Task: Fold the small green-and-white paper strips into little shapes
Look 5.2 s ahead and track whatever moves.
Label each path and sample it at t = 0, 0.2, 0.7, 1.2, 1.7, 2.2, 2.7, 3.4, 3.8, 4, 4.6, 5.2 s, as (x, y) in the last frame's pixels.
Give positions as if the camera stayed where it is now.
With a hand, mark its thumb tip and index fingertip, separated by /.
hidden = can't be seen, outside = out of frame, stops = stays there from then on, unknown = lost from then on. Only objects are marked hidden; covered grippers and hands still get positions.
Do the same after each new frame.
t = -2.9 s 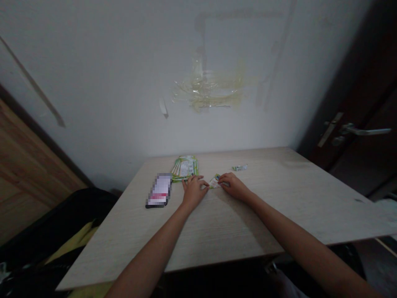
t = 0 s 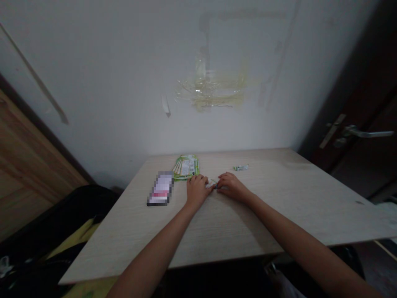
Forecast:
right hand: (218, 191)/(217, 189) (219, 190)/(217, 190) (217, 186)/(218, 187) (217, 186)/(218, 186) (218, 186)/(218, 184) (219, 183)/(219, 183) (219, 187)/(218, 185) stops

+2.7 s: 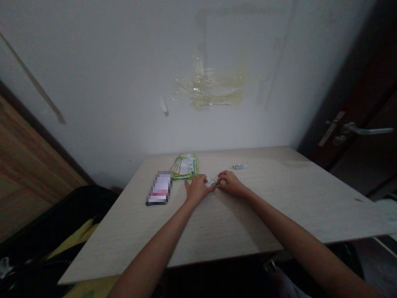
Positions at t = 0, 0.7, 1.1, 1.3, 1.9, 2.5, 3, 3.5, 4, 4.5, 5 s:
right hand: (218, 186)/(217, 184) (220, 186)/(218, 185) (219, 186)/(217, 185) (220, 186)/(217, 185) (220, 186)/(216, 183) (221, 187)/(214, 184) (220, 187)/(216, 183) (221, 187)/(215, 186) (226, 179)/(221, 177) (224, 182)/(219, 181) (223, 183)/(219, 184)

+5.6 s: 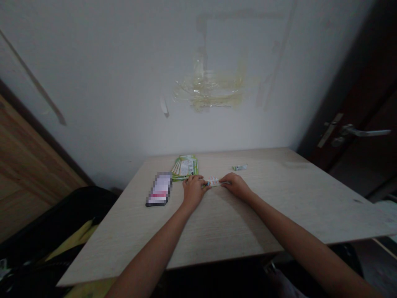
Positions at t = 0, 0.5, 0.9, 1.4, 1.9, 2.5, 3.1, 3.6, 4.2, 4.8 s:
left hand: (210, 187)/(208, 184) (210, 185)/(208, 185) (208, 185)/(208, 186) (208, 183)/(206, 184) (208, 184)/(206, 183) (207, 183)/(207, 184) (208, 184)/(207, 185) (208, 184)/(211, 182) (215, 189)/(215, 186) (217, 191)/(217, 187)

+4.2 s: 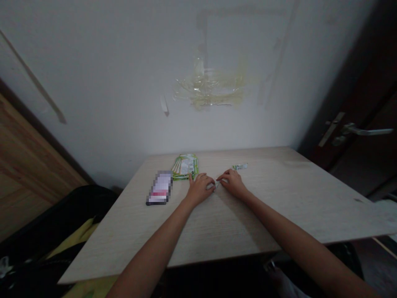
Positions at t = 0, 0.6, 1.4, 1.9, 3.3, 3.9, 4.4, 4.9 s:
right hand: (221, 181)/(218, 180) (221, 180)/(220, 178) (220, 180)/(222, 178) (221, 181)/(221, 178) (219, 186)/(222, 178) (218, 192)/(221, 179) (224, 182)/(222, 180) (223, 182)/(220, 182)

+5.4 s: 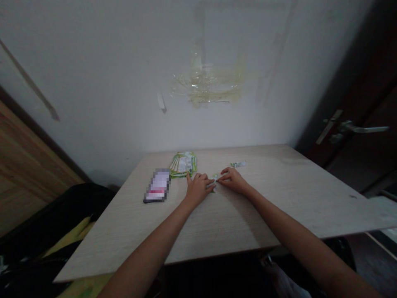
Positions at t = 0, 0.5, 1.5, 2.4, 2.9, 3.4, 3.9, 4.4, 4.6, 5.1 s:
right hand: (220, 181)/(218, 181) (220, 177)/(218, 176) (217, 180)/(218, 179) (215, 191)/(217, 179) (216, 188)/(217, 178) (219, 181)/(218, 181) (218, 177)/(218, 176) (219, 177)/(217, 174) (219, 179)/(217, 178) (217, 181)/(218, 179)

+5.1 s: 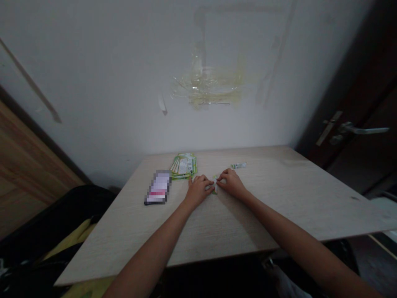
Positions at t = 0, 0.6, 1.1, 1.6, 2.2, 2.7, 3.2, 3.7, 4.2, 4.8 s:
right hand: (218, 182)/(218, 181) (218, 191)/(218, 181) (218, 194)/(217, 181) (219, 186)/(218, 179) (217, 185)/(217, 183) (220, 179)/(219, 180) (218, 179)/(216, 180) stops

